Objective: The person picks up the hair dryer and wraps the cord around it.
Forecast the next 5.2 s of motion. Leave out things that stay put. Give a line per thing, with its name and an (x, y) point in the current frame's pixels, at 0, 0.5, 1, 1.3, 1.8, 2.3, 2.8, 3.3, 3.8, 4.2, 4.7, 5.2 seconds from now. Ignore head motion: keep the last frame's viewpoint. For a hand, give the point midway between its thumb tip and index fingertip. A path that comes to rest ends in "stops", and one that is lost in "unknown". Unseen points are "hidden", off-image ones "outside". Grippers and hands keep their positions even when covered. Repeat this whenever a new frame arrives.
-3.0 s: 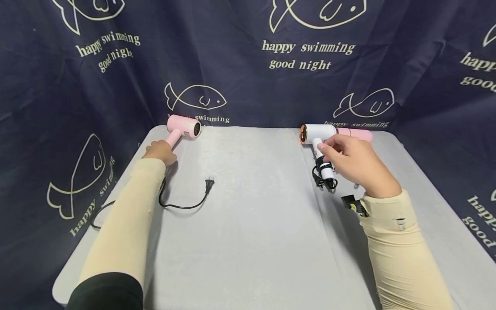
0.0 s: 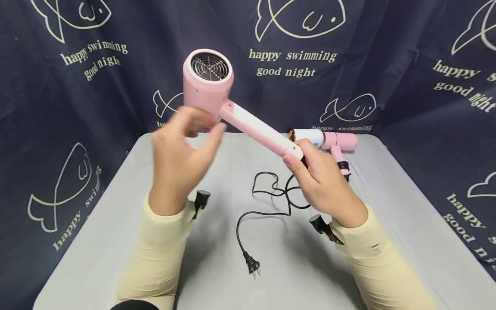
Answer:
pink hair dryer with black cord: (229, 110) (214, 146) (200, 132) (196, 122) (219, 140) (220, 155) (219, 145) (215, 130) (204, 121) (217, 134) (225, 150) (221, 155)
left hand: (223, 121) (194, 105) (169, 98) (157, 94) (198, 106) (206, 118) (198, 110) (188, 101) (176, 97) (197, 106) (212, 120) (207, 122)
right hand: (294, 158) (290, 173) (295, 148) (281, 171) (287, 181) (303, 165) (297, 163) (283, 165) (280, 169) (295, 164) (307, 156) (303, 156)

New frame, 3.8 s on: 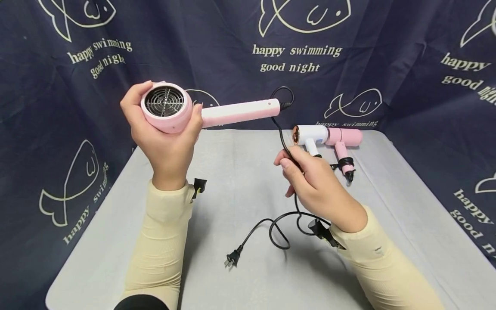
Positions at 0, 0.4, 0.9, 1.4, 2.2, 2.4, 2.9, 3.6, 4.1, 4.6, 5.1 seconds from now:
pink hair dryer with black cord: (208, 117) (221, 130) (229, 146) (225, 151) (216, 120) (224, 129) (228, 146) (226, 139) (218, 124) (224, 133) (225, 144)
left hand: (180, 93) (201, 102) (216, 116) (211, 117) (193, 98) (204, 104) (215, 116) (209, 109) (194, 99) (206, 108) (212, 116)
right hand: (284, 165) (298, 160) (310, 152) (306, 151) (285, 164) (290, 166) (309, 149) (293, 151) (281, 165) (292, 163) (304, 163)

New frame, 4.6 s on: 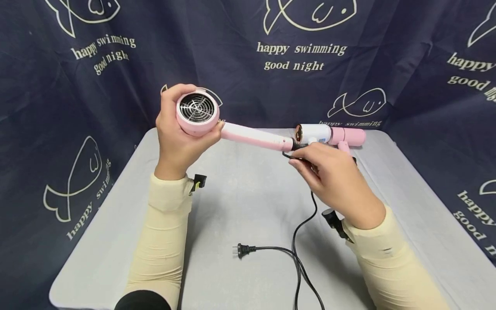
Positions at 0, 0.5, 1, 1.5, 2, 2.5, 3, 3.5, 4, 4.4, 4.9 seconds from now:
pink hair dryer with black cord: (229, 131) (229, 143) (229, 141) (226, 127) (218, 119) (219, 120) (229, 132) (234, 145) (231, 150) (228, 138) (230, 131)
left hand: (211, 106) (217, 114) (213, 110) (204, 97) (195, 93) (196, 94) (210, 104) (223, 116) (219, 116) (211, 105) (211, 99)
right hand: (297, 162) (308, 162) (301, 158) (291, 158) (284, 164) (291, 161) (302, 156) (307, 158) (305, 163) (300, 161) (290, 164)

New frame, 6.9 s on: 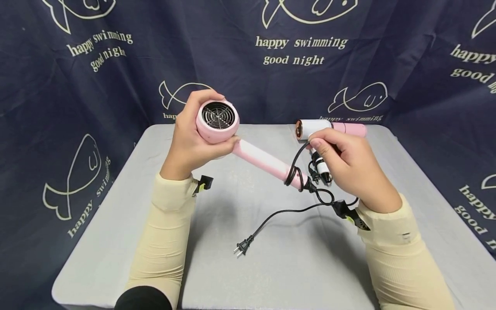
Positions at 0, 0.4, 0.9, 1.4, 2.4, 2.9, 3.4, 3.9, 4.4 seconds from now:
pink hair dryer with black cord: (241, 149) (235, 146) (225, 131) (238, 147) (232, 137) (240, 147) (235, 145) (227, 132) (225, 127)
left hand: (233, 119) (223, 114) (205, 102) (227, 113) (220, 106) (231, 115) (223, 113) (208, 97) (202, 93)
right hand: (315, 145) (314, 145) (305, 151) (326, 139) (298, 177) (314, 150) (310, 150) (299, 155) (289, 162)

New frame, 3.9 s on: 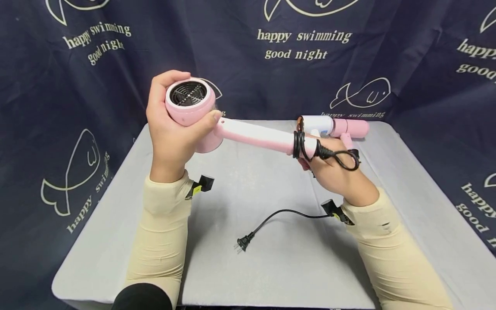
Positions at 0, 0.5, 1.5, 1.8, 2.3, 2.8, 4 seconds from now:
pink hair dryer with black cord: (228, 128) (226, 123) (241, 141) (244, 150) (244, 157) (233, 144) (233, 124)
left hand: (209, 92) (203, 88) (227, 106) (236, 118) (237, 124) (218, 108) (210, 88)
right hand: (301, 152) (291, 160) (302, 178) (302, 179) (302, 182) (298, 167) (291, 146)

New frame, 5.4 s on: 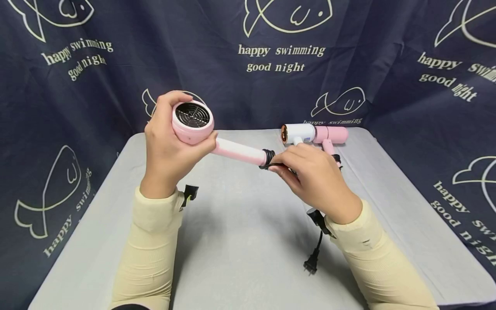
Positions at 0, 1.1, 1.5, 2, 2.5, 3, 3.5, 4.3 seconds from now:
pink hair dryer with black cord: (221, 147) (214, 166) (204, 142) (202, 132) (203, 129) (220, 148) (225, 161) (217, 161)
left hand: (204, 116) (200, 128) (180, 106) (175, 99) (180, 100) (205, 116) (214, 131) (203, 125)
right hand: (276, 166) (275, 175) (277, 168) (265, 170) (266, 178) (273, 175) (274, 179) (272, 172)

